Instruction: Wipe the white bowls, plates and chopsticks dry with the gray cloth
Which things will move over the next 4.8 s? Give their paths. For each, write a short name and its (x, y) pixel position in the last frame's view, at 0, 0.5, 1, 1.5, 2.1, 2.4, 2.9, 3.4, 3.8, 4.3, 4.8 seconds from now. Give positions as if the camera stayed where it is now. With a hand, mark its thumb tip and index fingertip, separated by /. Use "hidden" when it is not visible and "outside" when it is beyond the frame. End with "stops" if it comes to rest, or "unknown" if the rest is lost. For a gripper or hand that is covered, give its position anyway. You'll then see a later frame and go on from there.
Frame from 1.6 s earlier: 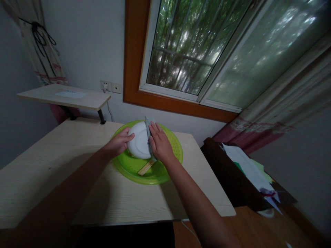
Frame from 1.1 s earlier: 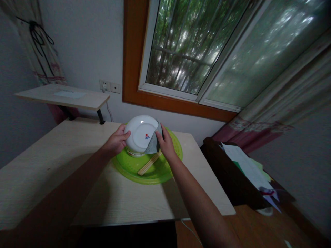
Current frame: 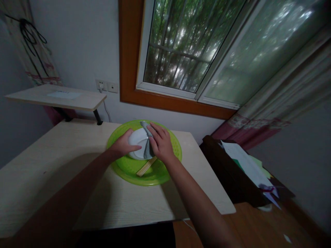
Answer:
small white plate with red and blue motif: (141, 144) (138, 135) (138, 135) (141, 142) (139, 142) (140, 145) (138, 136) (139, 144) (137, 138) (136, 137) (139, 140)
gray cloth: (147, 141) (152, 142) (152, 142) (153, 143) (151, 141) (144, 134) (151, 141) (149, 141) (151, 140) (149, 143) (149, 139)
left hand: (140, 148)/(137, 137) (135, 138)/(128, 128) (136, 137)/(131, 128) (140, 141)/(135, 133) (139, 142)/(135, 133) (140, 145)/(137, 135) (135, 137)/(129, 129) (139, 143)/(135, 134) (136, 137)/(130, 129) (134, 136)/(128, 128) (138, 140)/(133, 130)
right hand: (150, 139)/(147, 127) (155, 133)/(156, 122) (153, 134)/(157, 122) (153, 136)/(154, 123) (152, 136)/(152, 123) (143, 142)/(141, 128) (156, 134)/(155, 123) (150, 137)/(148, 124) (152, 136)/(151, 124) (153, 135)/(152, 126) (149, 138)/(150, 124)

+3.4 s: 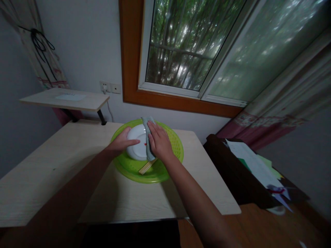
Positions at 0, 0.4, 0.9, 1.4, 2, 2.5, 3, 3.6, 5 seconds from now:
small white plate with red and blue motif: (140, 142) (138, 136) (137, 135) (139, 139) (138, 133) (144, 143) (144, 144) (143, 143) (138, 134)
gray cloth: (149, 139) (151, 138) (150, 141) (150, 137) (150, 143) (153, 145) (153, 144) stops
left hand: (140, 141)/(136, 133) (136, 135)/(131, 128) (134, 134)/(129, 127) (138, 138)/(134, 129) (133, 132)/(127, 127) (142, 145)/(138, 133) (142, 146)/(140, 135) (142, 145)/(138, 136) (135, 134)/(129, 127)
right hand: (150, 136)/(148, 123) (152, 135)/(151, 123) (153, 134)/(152, 125) (149, 136)/(150, 123) (154, 134)/(155, 124) (159, 133)/(155, 125) (159, 133)/(154, 125) (155, 134)/(152, 124) (156, 132)/(154, 123)

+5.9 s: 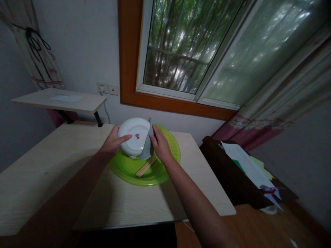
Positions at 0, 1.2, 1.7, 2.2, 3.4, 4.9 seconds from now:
small white plate with red and blue motif: (134, 136) (141, 141) (142, 143) (142, 143) (140, 148) (136, 134)
gray cloth: (148, 143) (150, 144) (151, 144) (150, 145) (143, 148) (145, 142)
left hand: (132, 135)/(126, 129) (138, 142)/(133, 132) (140, 146)/(135, 137) (139, 147)/(135, 138) (140, 149)/(139, 138) (132, 136)/(126, 129)
right hand: (150, 136)/(151, 124) (159, 133)/(156, 128) (160, 132)/(157, 132) (159, 133)/(157, 129) (143, 143)/(139, 133) (150, 135)/(154, 126)

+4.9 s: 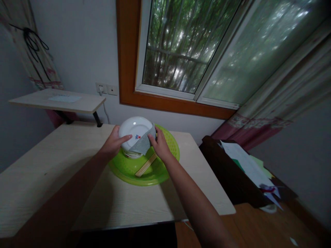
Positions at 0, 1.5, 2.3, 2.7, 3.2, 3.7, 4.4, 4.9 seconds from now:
small white plate with red and blue motif: (136, 134) (139, 149) (138, 145) (137, 141) (137, 144) (135, 136) (142, 141) (143, 146)
gray cloth: (144, 142) (144, 148) (146, 146) (148, 145) (148, 145) (148, 144) (152, 146) (152, 146)
left hand: (132, 136)/(126, 129) (138, 149)/(137, 139) (137, 146)/(134, 137) (135, 141)/(131, 132) (137, 144)/(133, 135) (130, 136)/(124, 130) (138, 145)/(133, 132) (140, 150)/(136, 137)
right hand: (149, 135)/(153, 126) (142, 143)/(140, 131) (149, 137)/(146, 129) (152, 134)/(150, 128) (149, 135)/(148, 130) (155, 132)/(153, 127) (160, 131)/(155, 129) (160, 130)/(157, 136)

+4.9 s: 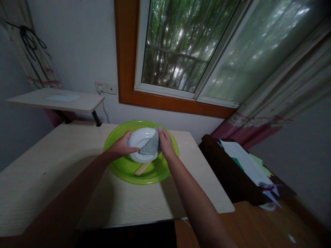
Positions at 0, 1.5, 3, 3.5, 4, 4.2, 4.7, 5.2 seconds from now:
small white plate with red and blue motif: (142, 145) (137, 136) (135, 135) (139, 139) (138, 140) (138, 141) (138, 140) (138, 143)
left hand: (140, 149)/(136, 137) (132, 140)/(125, 130) (131, 138)/(123, 129) (136, 141)/(130, 131) (136, 144)/(130, 133) (136, 145)/(130, 134) (135, 143)/(129, 133) (136, 146)/(131, 135)
right hand: (160, 129)/(157, 135) (159, 129)/(154, 133) (149, 134)/(152, 126) (151, 134)/(155, 124) (153, 134)/(151, 124) (156, 132)/(152, 125) (158, 131)/(155, 130) (156, 132)/(151, 129)

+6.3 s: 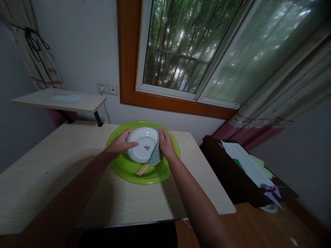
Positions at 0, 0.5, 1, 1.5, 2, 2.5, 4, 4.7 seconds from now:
small white plate with red and blue motif: (142, 145) (142, 147) (142, 145) (139, 144) (137, 140) (137, 141) (136, 137) (134, 136)
gray cloth: (156, 150) (156, 152) (155, 150) (143, 136) (150, 141) (149, 140) (151, 139) (148, 143)
left hand: (138, 144)/(136, 135) (139, 146)/(137, 137) (138, 145)/(135, 138) (137, 143)/(133, 136) (135, 140)/(132, 130) (136, 140)/(132, 132) (132, 136)/(127, 129) (130, 133)/(124, 128)
right hand: (160, 130)/(155, 130) (159, 130)/(154, 131) (160, 130)/(155, 131) (144, 142)/(140, 131) (152, 134)/(150, 126) (149, 136)/(148, 125) (155, 133)/(151, 126) (152, 134)/(149, 127)

